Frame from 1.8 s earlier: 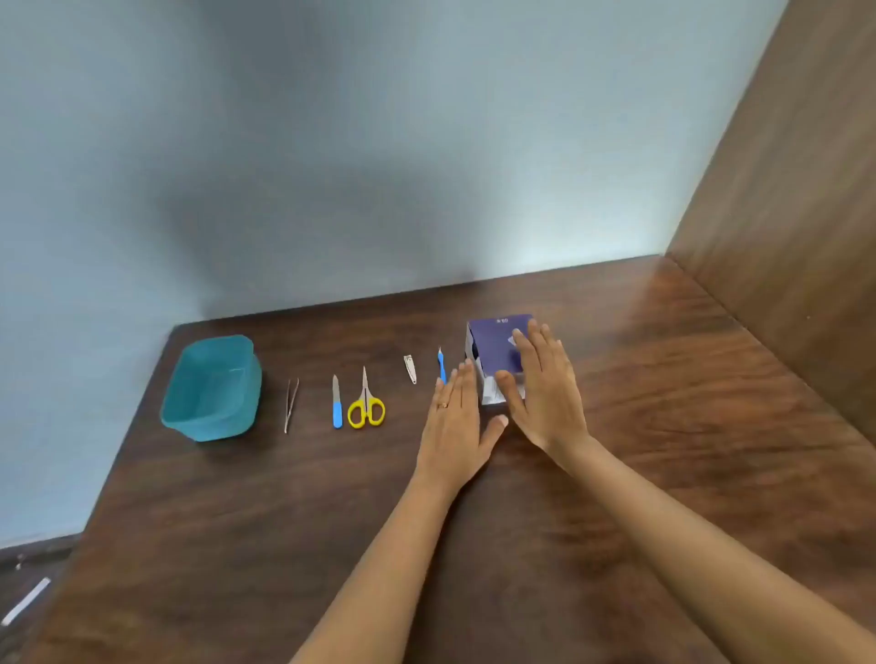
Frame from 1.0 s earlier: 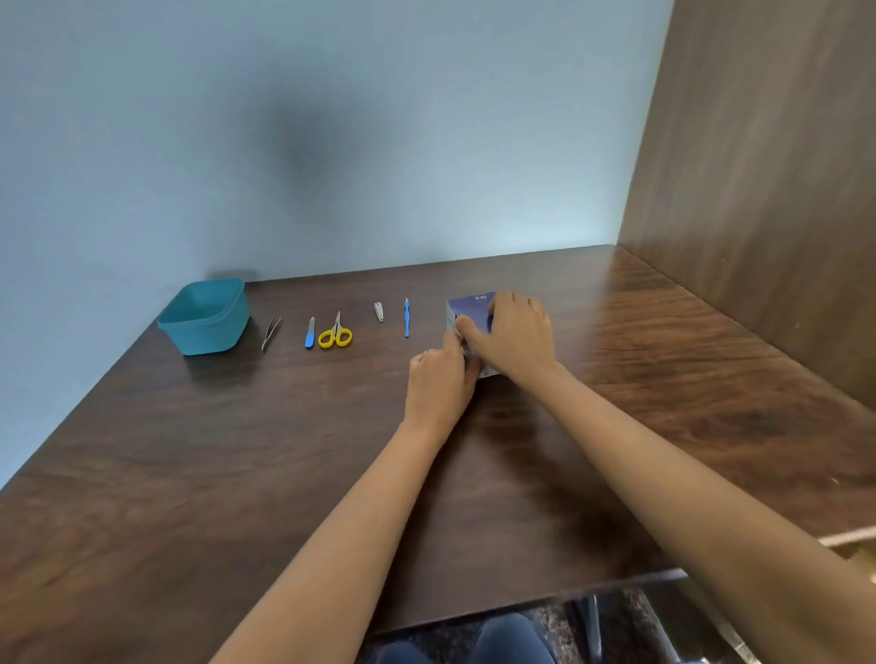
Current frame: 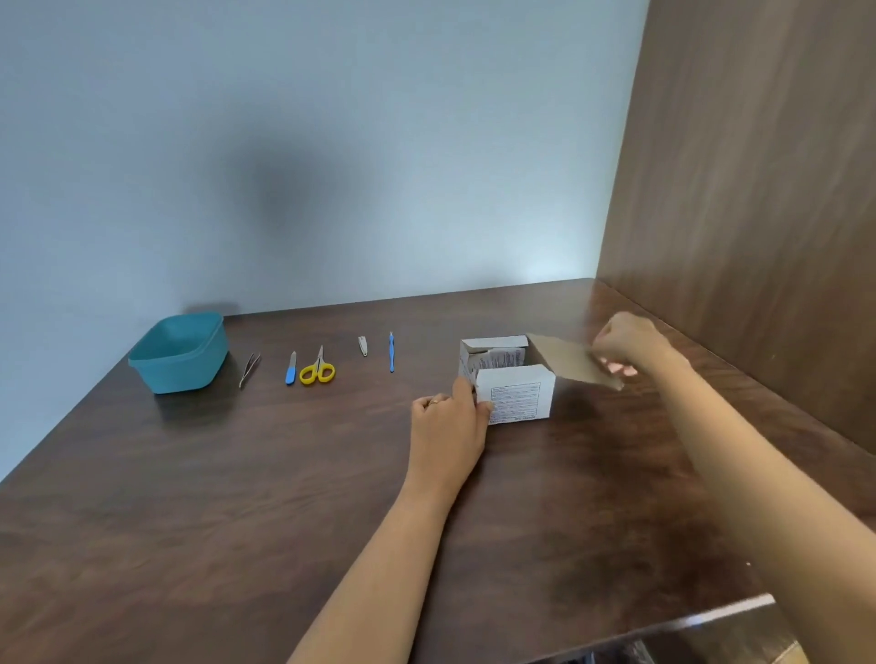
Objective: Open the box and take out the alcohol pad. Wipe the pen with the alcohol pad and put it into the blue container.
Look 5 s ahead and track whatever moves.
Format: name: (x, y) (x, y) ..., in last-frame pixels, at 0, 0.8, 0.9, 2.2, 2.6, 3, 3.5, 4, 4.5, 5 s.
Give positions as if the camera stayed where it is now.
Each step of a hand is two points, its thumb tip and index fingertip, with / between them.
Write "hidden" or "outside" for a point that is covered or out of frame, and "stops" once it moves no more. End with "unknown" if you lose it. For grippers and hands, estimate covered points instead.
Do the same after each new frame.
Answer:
printed alcohol pad wrapper: hidden hidden hidden (453, 341) (446, 348) (453, 351) (459, 352) (460, 381) (456, 389) (456, 389)
small white alcohol pad: hidden hidden hidden hidden hidden hidden hidden (488, 324) (480, 334) (478, 343)
left hand: (485, 399)/(471, 397) (493, 406)/(478, 401) (492, 408)/(479, 401) (453, 353)/(461, 347) (448, 355)/(459, 349) (452, 358)/(462, 348) (450, 356)/(461, 345) (450, 376)/(452, 357) (406, 361)/(397, 354) (387, 355)/(383, 357)
right hand: (609, 358)/(602, 363) (472, 354)/(465, 350) (474, 354)/(467, 352) (467, 348)/(470, 331) (458, 354)/(462, 351) (459, 357)/(464, 354) (457, 360)/(472, 359) (483, 337)/(499, 328) (482, 344)/(489, 345) (487, 352)/(481, 337)

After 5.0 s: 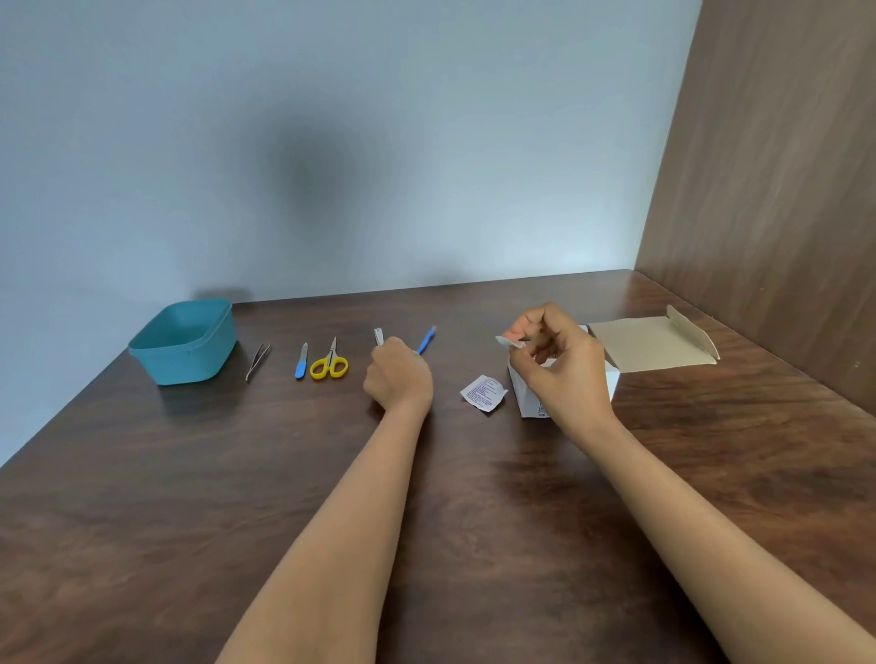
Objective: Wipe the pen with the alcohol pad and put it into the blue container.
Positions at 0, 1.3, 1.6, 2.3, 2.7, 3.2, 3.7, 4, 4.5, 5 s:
small white alcohol pad: (511, 341) (430, 364) (435, 368) (429, 361) (434, 362) (441, 358) stops
blue pen tool with metal tip: (423, 345) (373, 378) (385, 382) (389, 389) (399, 396) stops
left hand: (406, 351)/(401, 353) (345, 390)/(371, 390) (362, 391)/(384, 394) (367, 395)/(384, 401) (371, 403)/(391, 408) (369, 404)/(390, 412) (376, 404)/(395, 409) (376, 406)/(397, 410) (381, 404)/(397, 410) (383, 405)/(401, 409)
right hand: (520, 352)/(515, 335) (433, 360)/(439, 359) (440, 361)/(441, 359) (432, 375)/(433, 346) (428, 365)/(443, 351) (436, 361)/(456, 349) (439, 359)/(459, 354) (437, 357)/(466, 358) stops

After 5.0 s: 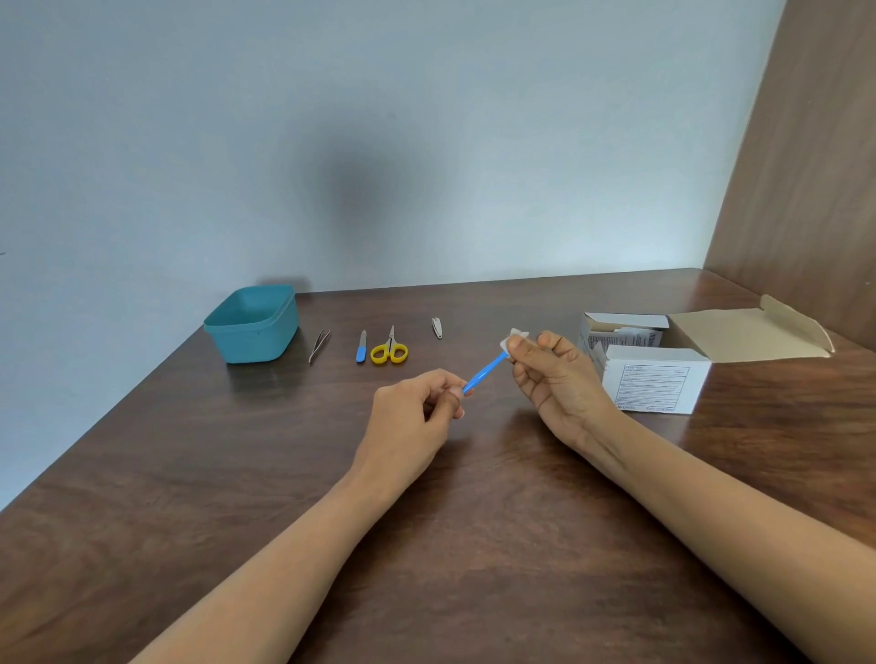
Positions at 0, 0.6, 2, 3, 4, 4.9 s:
small white alcohol pad: (512, 340) (511, 339) (514, 342) (502, 346) (490, 353) (497, 346)
left hand: (453, 385)/(471, 390) (456, 387)/(472, 391) (463, 391)/(478, 392) (468, 392)/(477, 399) (467, 394)/(481, 403) (485, 402)/(478, 412)
right hand: (511, 340)/(543, 339) (509, 340)/(540, 339) (519, 331)/(543, 342) (500, 348)/(519, 341) (492, 356)/(477, 349) (495, 345)/(489, 347)

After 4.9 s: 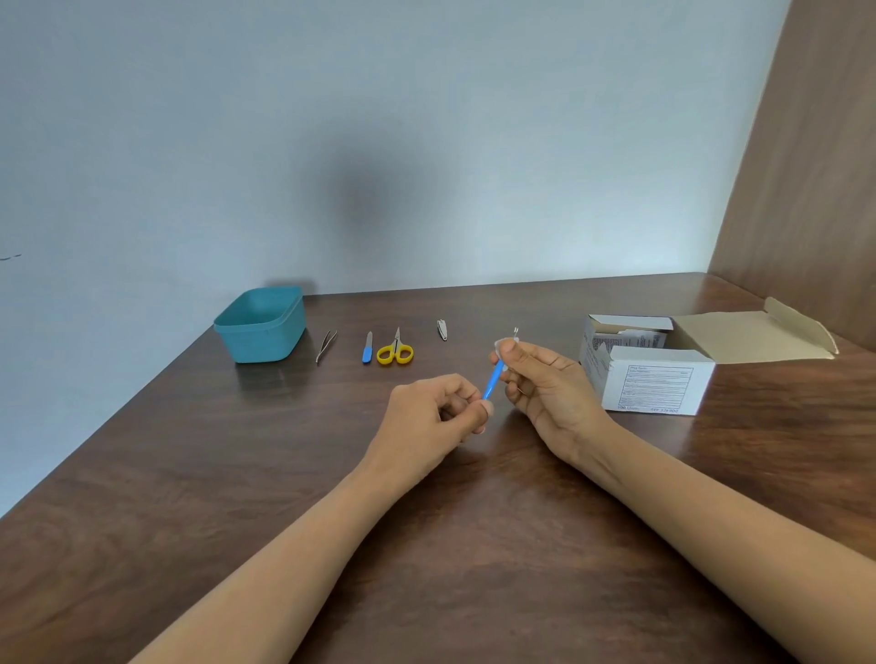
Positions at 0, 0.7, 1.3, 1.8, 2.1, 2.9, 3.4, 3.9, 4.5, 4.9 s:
left hand: (490, 402)/(483, 412) (490, 401)/(483, 424) (490, 397)/(485, 424) (514, 409)/(511, 431) (511, 399)/(509, 422) (504, 388)/(507, 412) stops
right hand: (500, 345)/(494, 347) (500, 343)/(485, 350) (497, 343)/(489, 350) (509, 330)/(494, 353) (502, 329)/(497, 340) (513, 328)/(497, 336) (503, 333)/(485, 350) (506, 333)/(485, 350) (518, 328)/(492, 342) (512, 333)/(495, 338)

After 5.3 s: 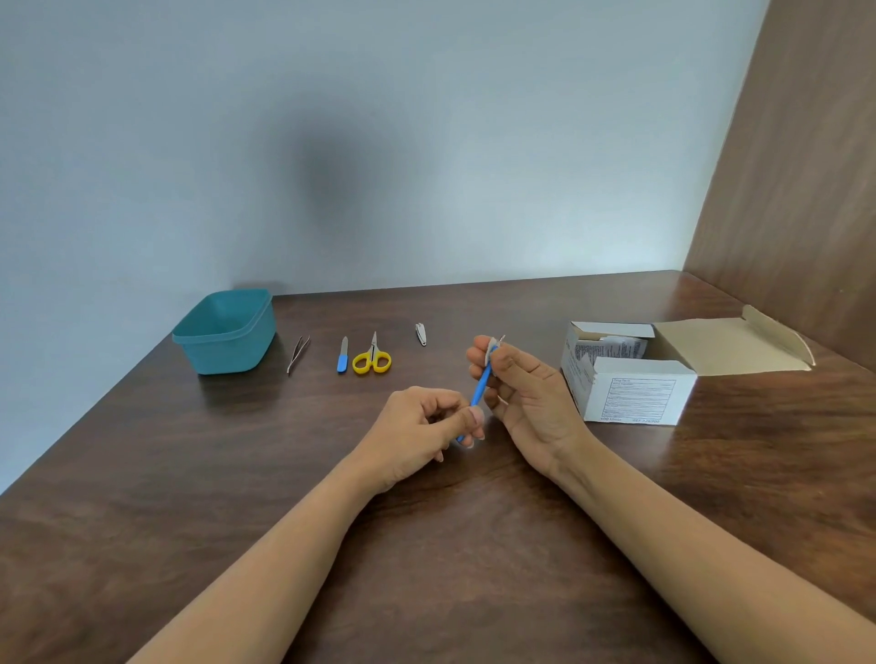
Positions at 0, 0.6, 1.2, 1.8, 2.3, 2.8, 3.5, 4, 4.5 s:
small white alcohol pad: (491, 349) (488, 354) (490, 361) (492, 356) (492, 360) (472, 366) (494, 360) (496, 358) (477, 367)
left hand: (480, 406)/(484, 431) (481, 410)/(483, 434) (481, 407)/(483, 432) (481, 406)/(483, 431) (481, 408)/(484, 432) (478, 401)/(481, 429) (483, 406)/(484, 432) (486, 405)/(485, 430) (469, 376)/(478, 403)
right hand: (491, 350)/(476, 340) (494, 348)/(476, 355) (495, 348)/(482, 357) (496, 347)/(474, 361) (498, 348)/(485, 355) (468, 371)/(455, 373) (495, 354)/(485, 356) (497, 349)/(481, 357) (476, 359)/(463, 384)

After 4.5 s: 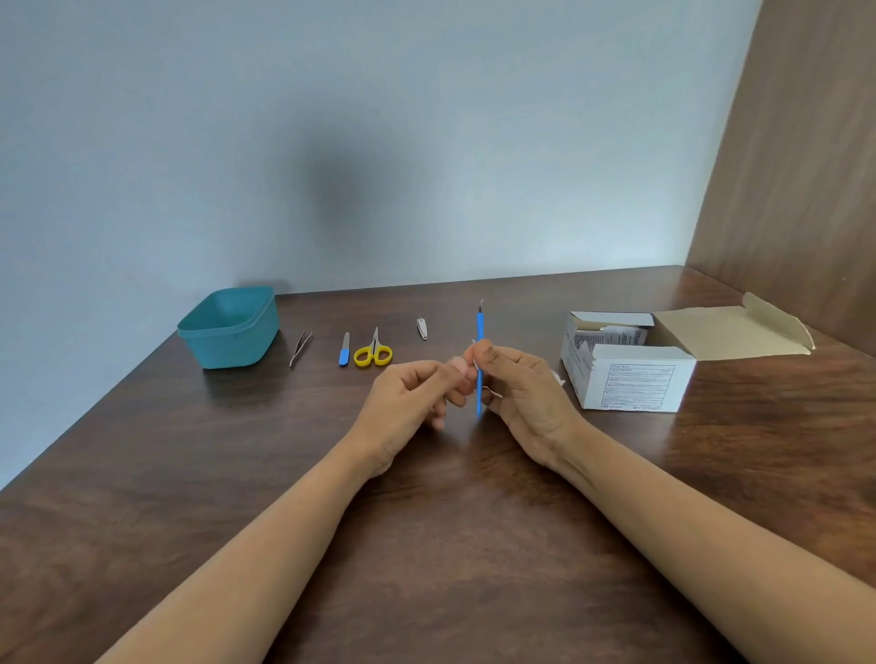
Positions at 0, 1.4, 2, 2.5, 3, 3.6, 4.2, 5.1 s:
small white alcohol pad: (474, 352) (436, 395) (439, 394) (438, 399) (439, 389) (443, 393) (443, 386) (446, 387)
blue pen tool with metal tip: (479, 361) (417, 356) stops
left hand: (467, 361)/(476, 389) (406, 329)/(417, 338) (400, 328)/(415, 338) (412, 334)/(425, 340) (410, 334)/(420, 339) (403, 329)/(419, 336) stops
right hand: (473, 344)/(460, 369) (433, 394)/(426, 398) (440, 385)/(423, 398) (432, 387)/(429, 407) (435, 388)/(431, 395) (439, 375)/(430, 399) (444, 375)/(437, 394) (447, 375)/(431, 390)

